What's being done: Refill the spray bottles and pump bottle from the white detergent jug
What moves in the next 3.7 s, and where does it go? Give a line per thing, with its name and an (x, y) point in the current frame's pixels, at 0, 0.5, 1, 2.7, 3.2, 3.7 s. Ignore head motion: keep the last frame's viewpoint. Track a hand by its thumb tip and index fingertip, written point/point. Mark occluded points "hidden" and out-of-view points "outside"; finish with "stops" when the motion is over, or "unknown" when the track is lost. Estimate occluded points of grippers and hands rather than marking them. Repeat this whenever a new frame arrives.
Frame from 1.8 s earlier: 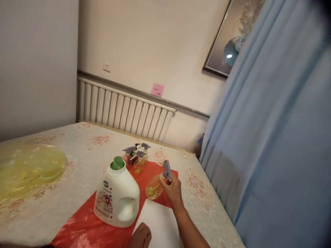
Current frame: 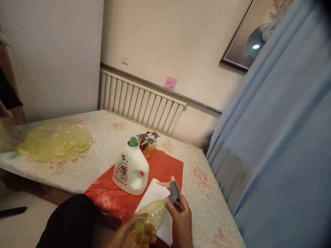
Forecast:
yellow translucent spray bottle: (150, 220) (152, 220) (151, 223) (154, 230) (155, 233) hidden
grey trigger spray head: (174, 192) (176, 192) (174, 193) (172, 192) (170, 193) (180, 186)
left hand: (139, 214)/(151, 217) (141, 218)/(150, 213) (142, 212)/(153, 217) (143, 224)/(154, 230) outside/(161, 233) unknown
right hand: (166, 199)/(170, 190) (169, 198)/(173, 189) (168, 200)/(171, 191) (168, 200)/(171, 193) (165, 202)/(168, 194) (175, 193)/(177, 187)

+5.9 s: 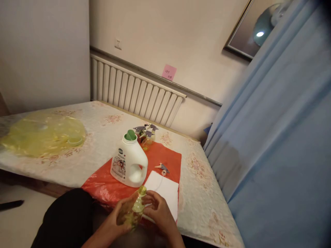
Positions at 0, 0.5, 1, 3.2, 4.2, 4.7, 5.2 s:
yellow translucent spray bottle: (133, 209) (140, 215) (137, 223) (133, 187) (134, 184) (132, 189) (139, 171)
white detergent jug: (129, 161) (129, 161) (129, 161) (129, 161) (122, 150) (143, 133) (174, 166)
left hand: (131, 223)/(135, 199) (135, 236)/(141, 203) (134, 237)/(143, 204) (116, 203)/(139, 188) (116, 199)/(138, 190) (122, 198)/(141, 184) (136, 177)/(144, 163)
right hand: (143, 210)/(145, 193) (140, 226)/(145, 199) (140, 232)/(143, 205) unknown

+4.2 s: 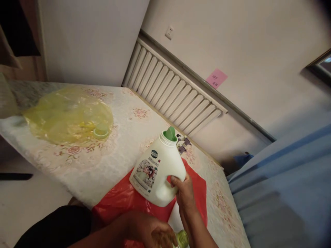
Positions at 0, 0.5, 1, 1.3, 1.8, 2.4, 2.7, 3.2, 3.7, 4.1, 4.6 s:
yellow translucent spray bottle: (173, 241) (166, 243) (174, 208) (172, 205) (171, 209) (171, 211) (171, 211) (170, 211) (170, 211) (170, 210) hidden
white detergent jug: (159, 169) (207, 164) (248, 242) outside outside outside stops
left hand: outside outside/(176, 234) (172, 220)/(178, 192) (171, 216)/(178, 190) (172, 222)/(179, 201) (172, 223)/(182, 201) (171, 221)/(182, 204) stops
right hand: (171, 176)/(174, 177) (225, 175)/(231, 182) (276, 247)/outside outside outside outside outside outside outside outside outside

